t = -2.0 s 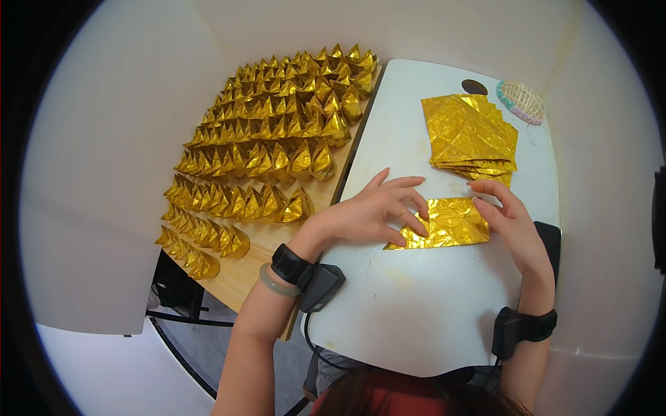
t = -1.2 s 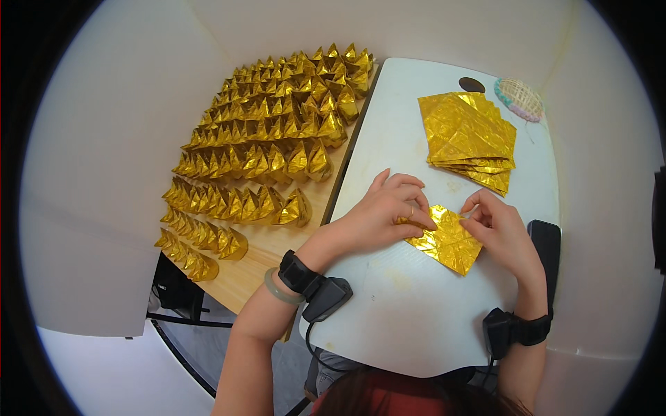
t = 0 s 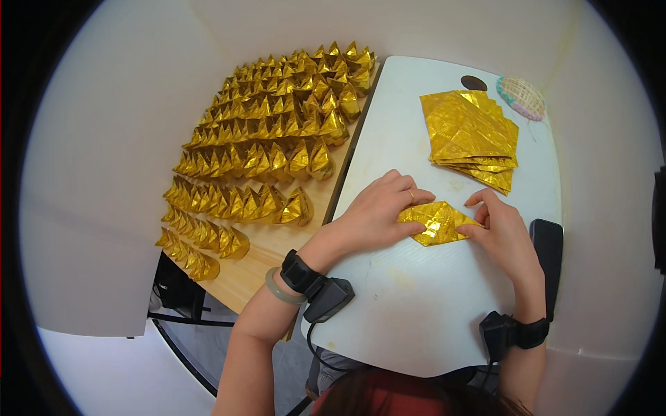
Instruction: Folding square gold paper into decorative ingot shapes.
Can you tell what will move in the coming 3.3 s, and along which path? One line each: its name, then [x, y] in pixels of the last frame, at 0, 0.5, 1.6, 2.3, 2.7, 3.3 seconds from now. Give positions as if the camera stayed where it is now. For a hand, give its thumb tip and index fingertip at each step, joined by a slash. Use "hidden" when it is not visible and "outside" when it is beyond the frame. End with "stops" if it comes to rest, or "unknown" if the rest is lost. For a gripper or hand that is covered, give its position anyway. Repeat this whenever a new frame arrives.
gold foil paper ingot: [438, 223] [445, 214] [444, 210] [440, 216] [437, 217] [439, 233]
left hand: [415, 229]/[429, 201] [421, 235]/[436, 219] [418, 222]/[439, 196] [420, 232]/[427, 218] [421, 214]/[425, 205] [421, 252]/[421, 229]
right hand: [464, 231]/[475, 212] [486, 217]/[482, 211] [454, 236]/[463, 207] [449, 238]/[460, 217] [456, 222]/[459, 212] [450, 258]/[459, 231]

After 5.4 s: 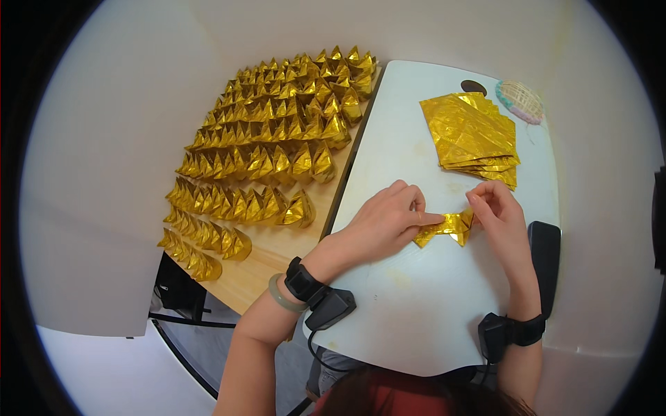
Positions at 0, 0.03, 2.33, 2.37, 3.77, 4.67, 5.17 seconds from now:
gold foil paper ingot: [445, 226] [443, 226] [428, 237] [429, 241] [446, 211] [440, 233] [440, 229]
left hand: [415, 225]/[441, 222] [415, 225]/[441, 222] [418, 227]/[430, 215] [419, 228]/[430, 215] [413, 212]/[432, 202] [420, 234]/[430, 228] [421, 234]/[427, 224]
right hand: [470, 199]/[472, 200] [468, 198]/[469, 199] [448, 237]/[451, 218] [446, 239]/[448, 219] [456, 219]/[454, 206] [456, 230]/[474, 209] [456, 230]/[469, 219]

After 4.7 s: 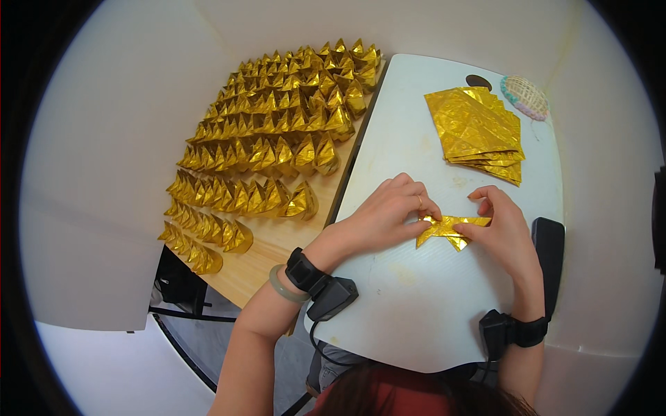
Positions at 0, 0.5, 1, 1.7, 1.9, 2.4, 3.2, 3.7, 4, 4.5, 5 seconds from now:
gold foil paper ingot: [444, 228] [444, 223] [437, 225] [435, 226] [436, 227] [436, 226] [440, 208] [442, 206] [447, 199] [449, 200] [445, 207]
left hand: [424, 228]/[434, 222] [425, 228]/[431, 218] [427, 227]/[432, 215] [421, 218]/[432, 211] [424, 223]/[433, 216] [427, 226]/[432, 212] [428, 206]/[431, 198] [428, 206]/[430, 200] [430, 193]/[433, 188] [435, 196]/[440, 188] [430, 189]/[436, 183]
right hand: [460, 225]/[479, 204] [460, 225]/[473, 214] [460, 224]/[459, 214] [452, 230]/[454, 218] [452, 226]/[461, 206] [443, 225]/[452, 212] [446, 211]/[456, 198] [460, 192]/[447, 184] [460, 202]/[442, 186] [456, 197]/[440, 188] [461, 192]/[444, 196]

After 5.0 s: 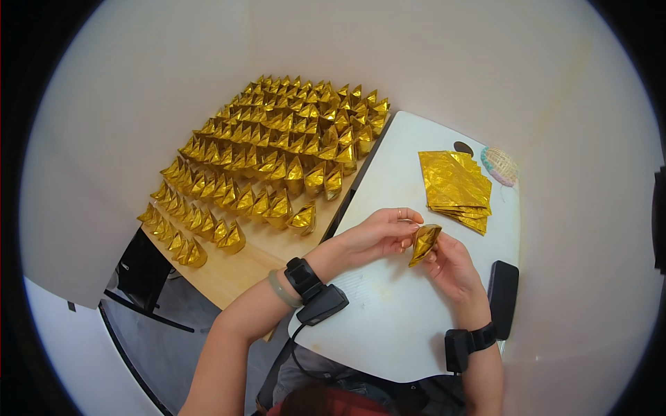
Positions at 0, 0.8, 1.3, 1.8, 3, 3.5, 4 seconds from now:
gold foil paper ingot: [425, 243] [429, 265] [425, 271] [425, 268] [243, 268] [213, 267] [210, 266]
left hand: [416, 227]/[420, 224] [412, 271]/[422, 257] [407, 277]/[414, 269] [409, 276]/[414, 268] [243, 289]/[240, 282] [215, 280]/[211, 274] [225, 274]/[210, 248]
right hand: [439, 234]/[424, 235] [432, 240]/[431, 239] [433, 261]/[434, 267] [438, 258]/[438, 260] [464, 230]/[459, 233] [460, 230]/[455, 234] [455, 234]/[466, 217]

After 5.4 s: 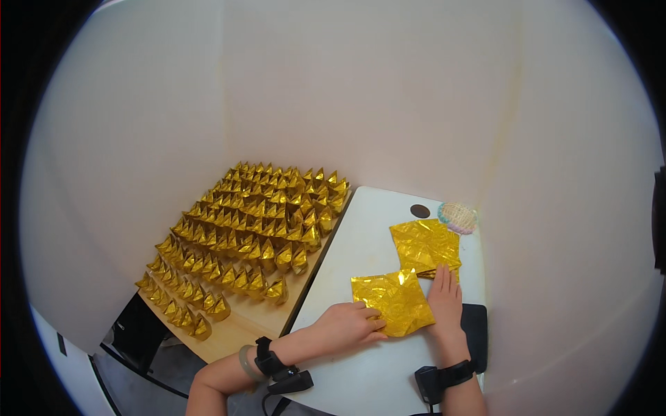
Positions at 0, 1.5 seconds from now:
left hand: [378, 342]/[380, 326] [346, 310]/[368, 302]
right hand: [421, 292]/[441, 266] [422, 315]/[421, 282]

